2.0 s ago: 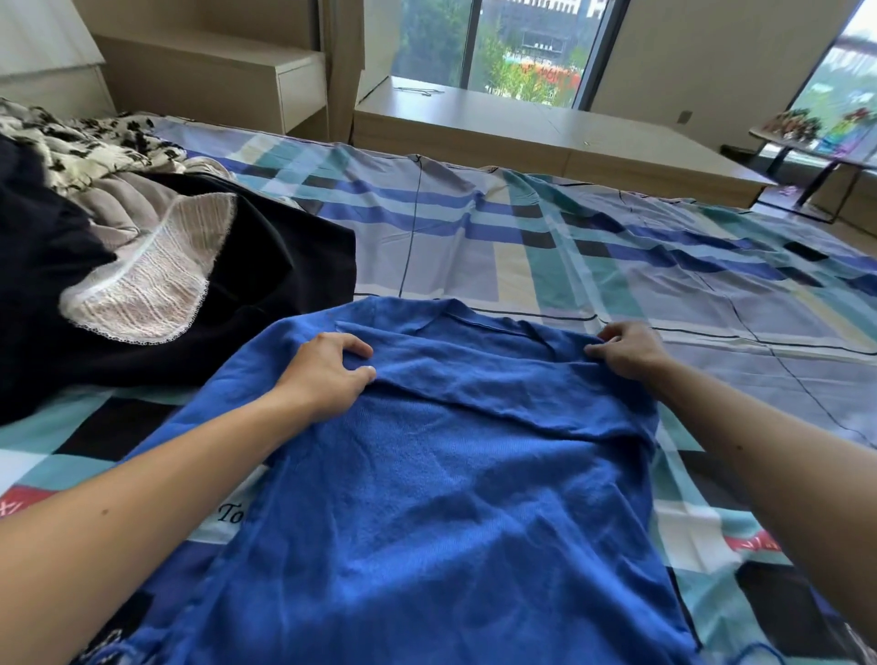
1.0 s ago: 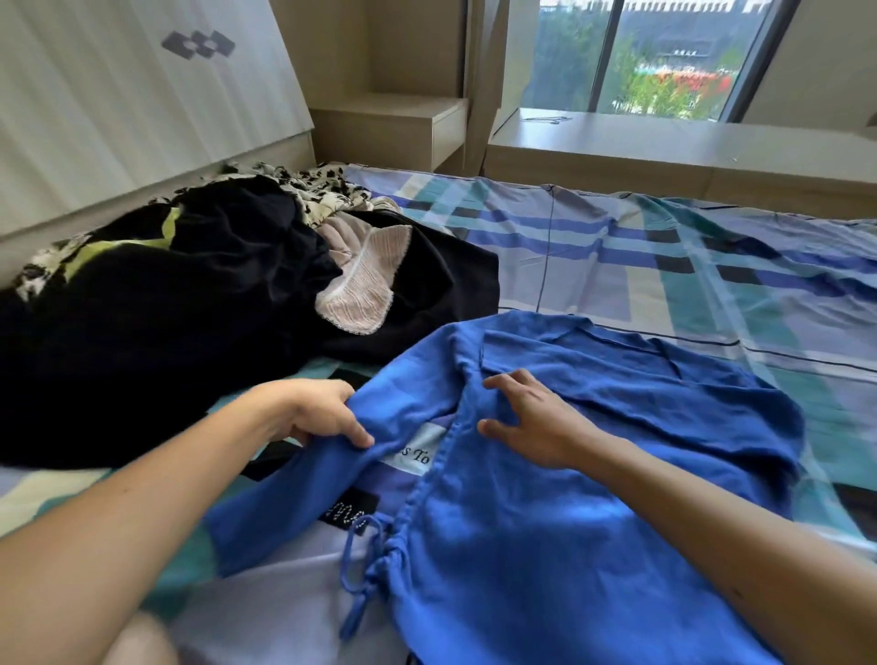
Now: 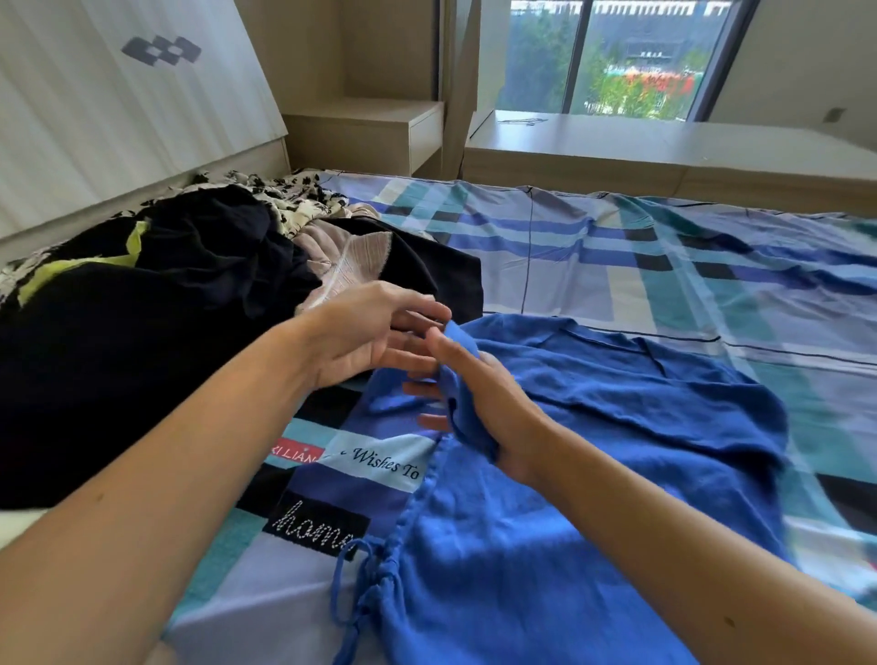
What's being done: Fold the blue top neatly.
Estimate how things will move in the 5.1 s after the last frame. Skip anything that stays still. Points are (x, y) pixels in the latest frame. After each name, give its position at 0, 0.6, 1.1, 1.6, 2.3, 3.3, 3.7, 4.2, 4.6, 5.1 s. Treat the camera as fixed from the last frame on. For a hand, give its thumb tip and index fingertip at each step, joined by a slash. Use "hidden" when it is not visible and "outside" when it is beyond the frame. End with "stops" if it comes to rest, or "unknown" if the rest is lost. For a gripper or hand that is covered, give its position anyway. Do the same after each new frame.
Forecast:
blue long-sleeved top: (575, 494) (586, 506) (582, 496) (574, 498) (586, 417) (594, 490) (596, 495) (628, 495) (631, 507) (517, 472)
left hand: (435, 307)/(449, 320) (461, 398)/(460, 396) (470, 335)/(467, 341) (515, 364)/(508, 311) (516, 280)/(505, 264) (490, 385)/(458, 360) (493, 385)/(490, 384) (643, 551)/(626, 456) (649, 369)/(647, 402) (498, 393)/(496, 385)
right hand: (410, 344)/(401, 353) (573, 445)/(572, 431) (685, 329)/(683, 341) (684, 406)/(706, 369) (705, 310)/(721, 306) (731, 442)/(767, 413) (730, 466)/(723, 460) (757, 508)/(725, 477) (684, 437)/(669, 368) (646, 455)/(641, 438)

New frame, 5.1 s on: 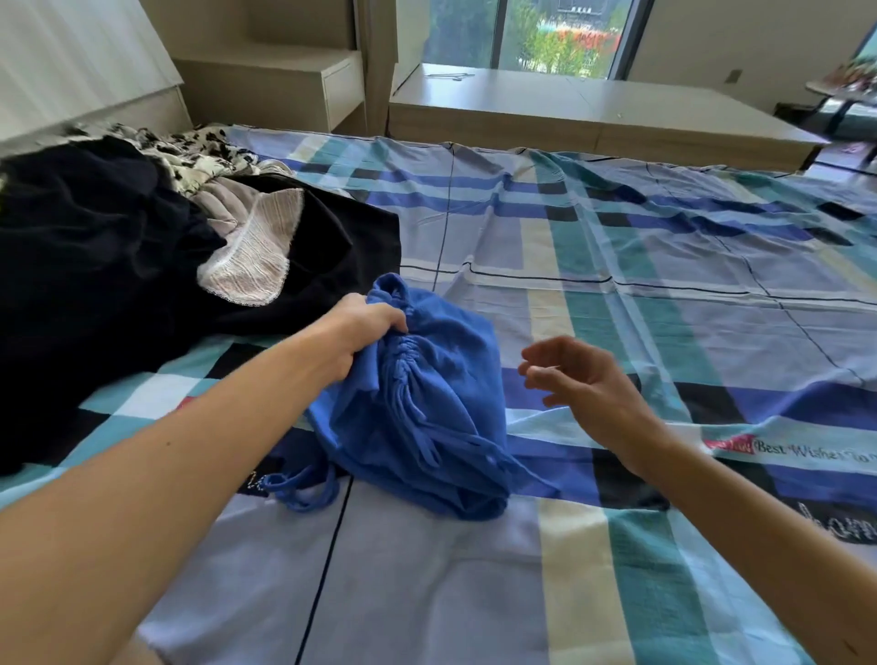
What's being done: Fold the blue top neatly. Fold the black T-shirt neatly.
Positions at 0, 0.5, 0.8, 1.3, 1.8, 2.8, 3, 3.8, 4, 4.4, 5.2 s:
blue long-sleeved top: (425, 404) (412, 411) (424, 409) (616, 344) outside outside outside outside outside outside outside
left hand: (403, 335)/(402, 328) (405, 374)/(357, 350) (415, 372)/(404, 372) (556, 287)/(552, 301) outside (860, 453)/(812, 429) outside outside outside (779, 429)/(750, 355) (364, 340)/(339, 311)
right hand: (527, 375)/(522, 360) (467, 436)/(468, 373) (467, 427)/(462, 377) (638, 333)/(630, 283) outside outside outside outside outside outside (498, 432)/(483, 357)

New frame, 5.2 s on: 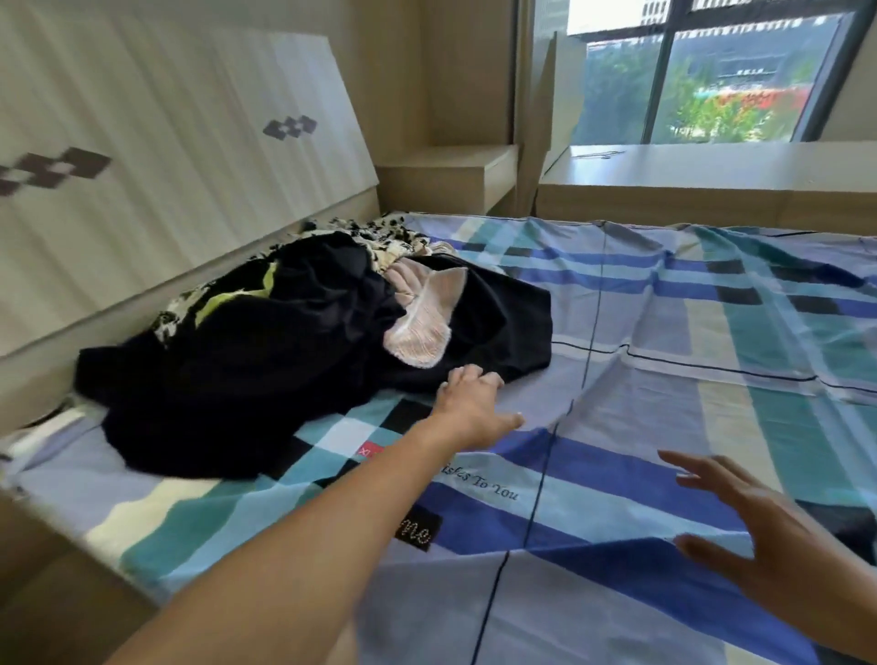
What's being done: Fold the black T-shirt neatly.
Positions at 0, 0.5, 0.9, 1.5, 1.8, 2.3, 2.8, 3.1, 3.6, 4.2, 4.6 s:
black T-shirt with yellow trim: (295, 302) (284, 306) (306, 329) (585, 458) (657, 483) (731, 517) (729, 543) (704, 531) (696, 528) (700, 479) (727, 509)
left hand: (520, 414)/(496, 382) (348, 367)/(299, 310) (418, 331)/(410, 328) (681, 504)/(694, 495) (551, 450)/(571, 403) (630, 381)/(644, 410) (662, 414)/(665, 457) (657, 430)/(637, 449) (670, 524)/(621, 420) (626, 385)/(653, 405) (660, 419)/(701, 448)
right hand: (671, 544)/(655, 455) (696, 549)/(684, 477) (665, 530)/(664, 453) (727, 522)/(702, 480) (815, 461)/(791, 435) outside (726, 550)/(720, 516) (866, 505)/(839, 479) (813, 475)/(767, 486) (798, 506)/(799, 467) (798, 489)/(787, 497)

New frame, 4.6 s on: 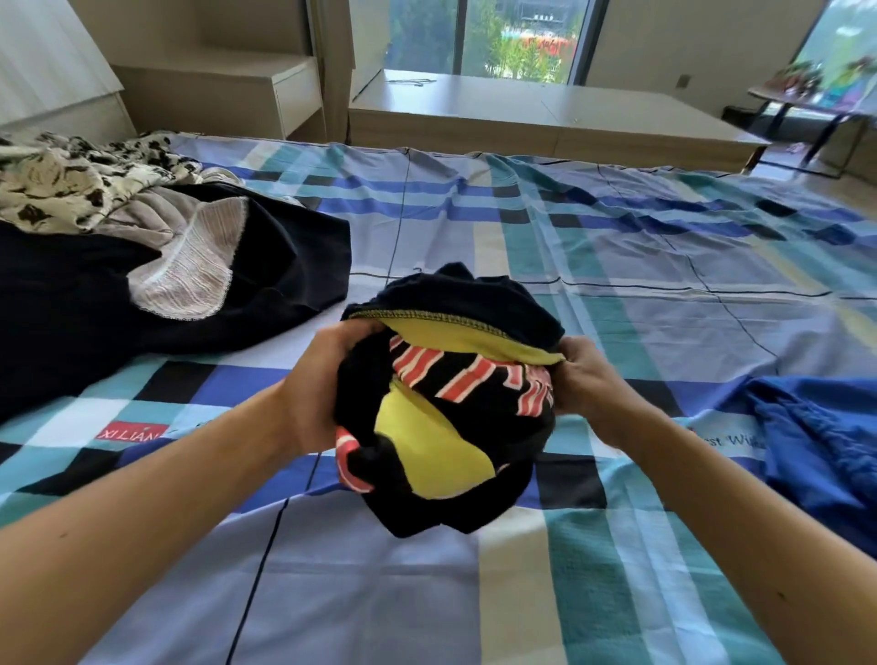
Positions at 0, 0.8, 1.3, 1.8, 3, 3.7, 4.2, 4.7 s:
black T-shirt with yellow trim: (449, 398) (512, 425) (451, 373) (466, 418) (403, 415) (437, 267) outside (451, 85)
left hand: (395, 329)/(427, 348) (484, 438)/(425, 458) (361, 330)/(376, 333) (398, 422)/(366, 416) (309, 266)/(311, 247) outside outside outside
right hand: (529, 368)/(518, 376) (642, 235)/(601, 258) (553, 426)/(563, 422) (474, 378)/(489, 284) (463, 370)/(478, 356) (555, 44)/(577, 29) outside outside

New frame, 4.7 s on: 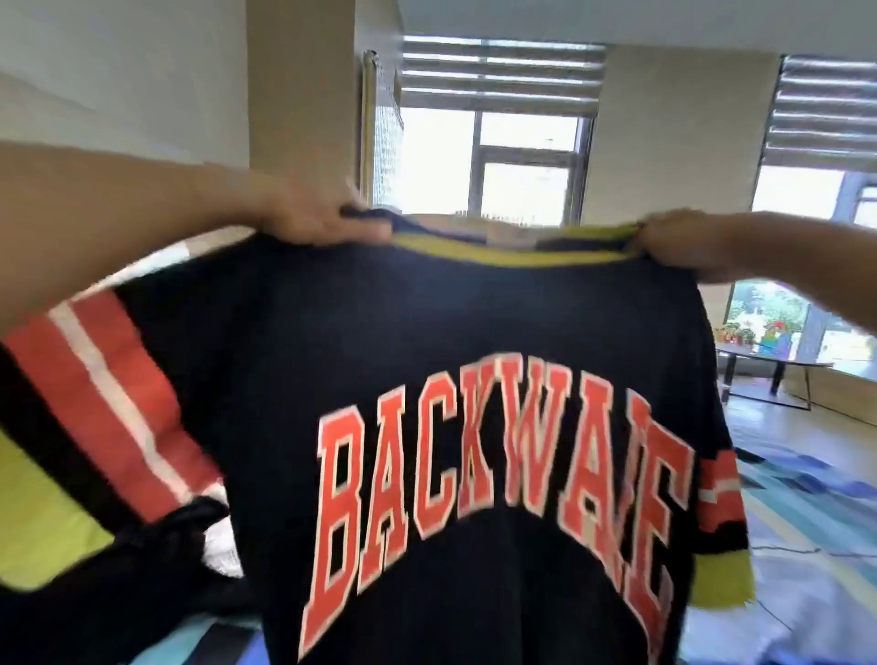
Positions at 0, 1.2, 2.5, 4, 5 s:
black T-shirt with yellow trim: (480, 452) (487, 510) (486, 578) (470, 614) (458, 643)
left hand: (389, 231)/(346, 247) (416, 314)/(406, 297) outside/(485, 635) (372, 564)/(382, 563) (339, 525)/(333, 546)
right hand: (638, 259)/(627, 269) (551, 360)/(574, 307) (552, 589)/(526, 591) (577, 602)/(581, 595) outside

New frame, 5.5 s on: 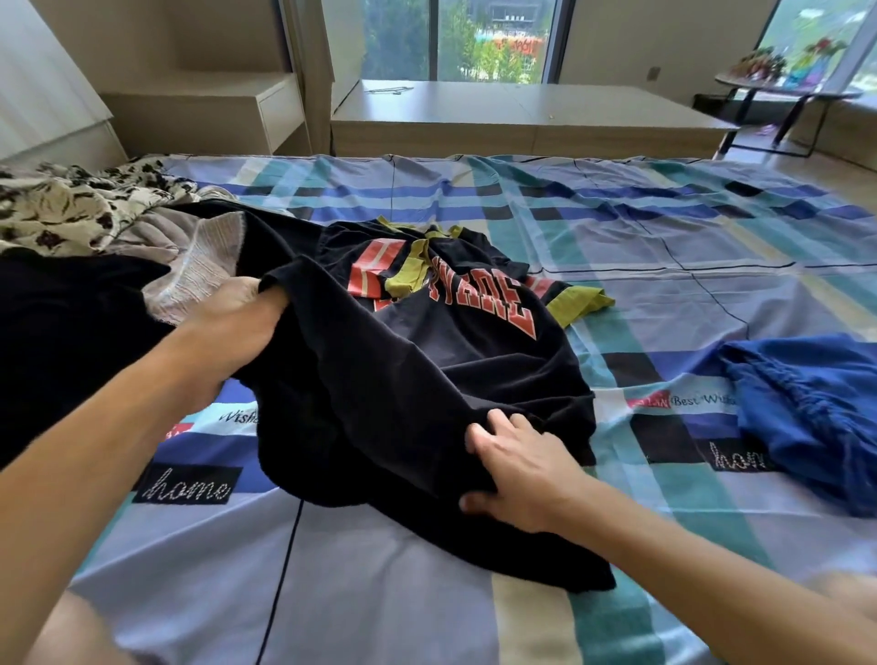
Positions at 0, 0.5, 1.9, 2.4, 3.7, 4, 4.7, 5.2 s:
black T-shirt with yellow trim: (432, 377) (430, 363) (446, 352) (460, 343) (456, 347) (448, 357) (436, 346) (437, 350)
left hand: (296, 288)/(296, 321) (274, 384)/(277, 352) (350, 441)/(328, 404) (407, 347)/(385, 325) (521, 313)/(501, 282) (521, 312)/(502, 284) (261, 214)/(253, 219) (313, 256)/(295, 237)
right hand: (458, 502)/(472, 448) (628, 314)/(634, 315) (571, 288)/(613, 279) (630, 228)/(635, 199) (656, 262)/(682, 243) (508, 253)/(501, 249) (481, 283)/(487, 265) (480, 284)/(493, 264)

